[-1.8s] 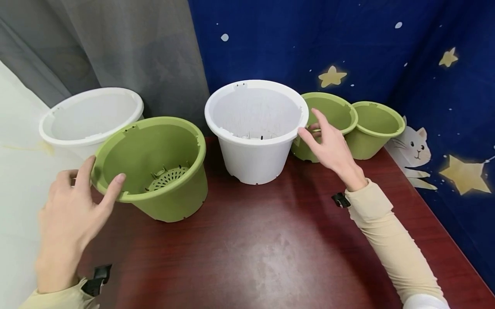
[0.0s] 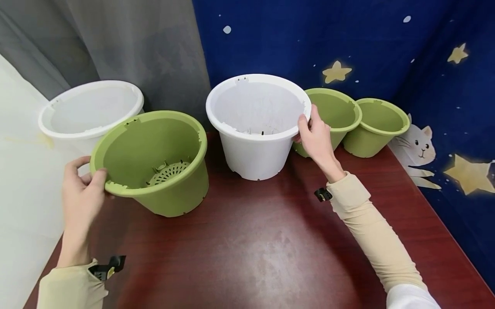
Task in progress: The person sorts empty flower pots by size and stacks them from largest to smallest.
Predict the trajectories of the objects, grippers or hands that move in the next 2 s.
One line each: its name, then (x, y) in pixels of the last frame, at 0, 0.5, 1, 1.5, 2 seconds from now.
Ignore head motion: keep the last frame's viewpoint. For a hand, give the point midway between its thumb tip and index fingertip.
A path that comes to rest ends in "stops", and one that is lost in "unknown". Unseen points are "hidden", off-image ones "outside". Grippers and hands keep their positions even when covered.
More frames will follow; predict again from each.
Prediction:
large green plastic flower pot: (155, 163) (154, 163) (153, 164) (147, 163) (140, 156)
left hand: (93, 164) (90, 163) (87, 162) (78, 164) (62, 159)

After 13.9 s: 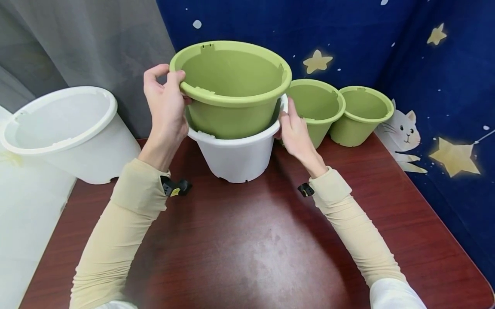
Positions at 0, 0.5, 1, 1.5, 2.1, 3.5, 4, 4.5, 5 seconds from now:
large green plastic flower pot: (231, 89) (232, 93) (234, 98) (233, 100) (232, 102) (227, 106) stops
left hand: (171, 68) (174, 72) (181, 77) (182, 80) (181, 84) (174, 104) (172, 108) stops

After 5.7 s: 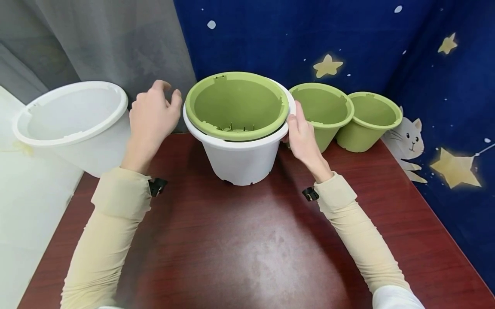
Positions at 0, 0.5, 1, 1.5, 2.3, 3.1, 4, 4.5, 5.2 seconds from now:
left hand: (167, 87) (137, 76) (107, 74) (79, 76) (41, 88) (28, 102) (15, 122) (18, 129) (22, 135)

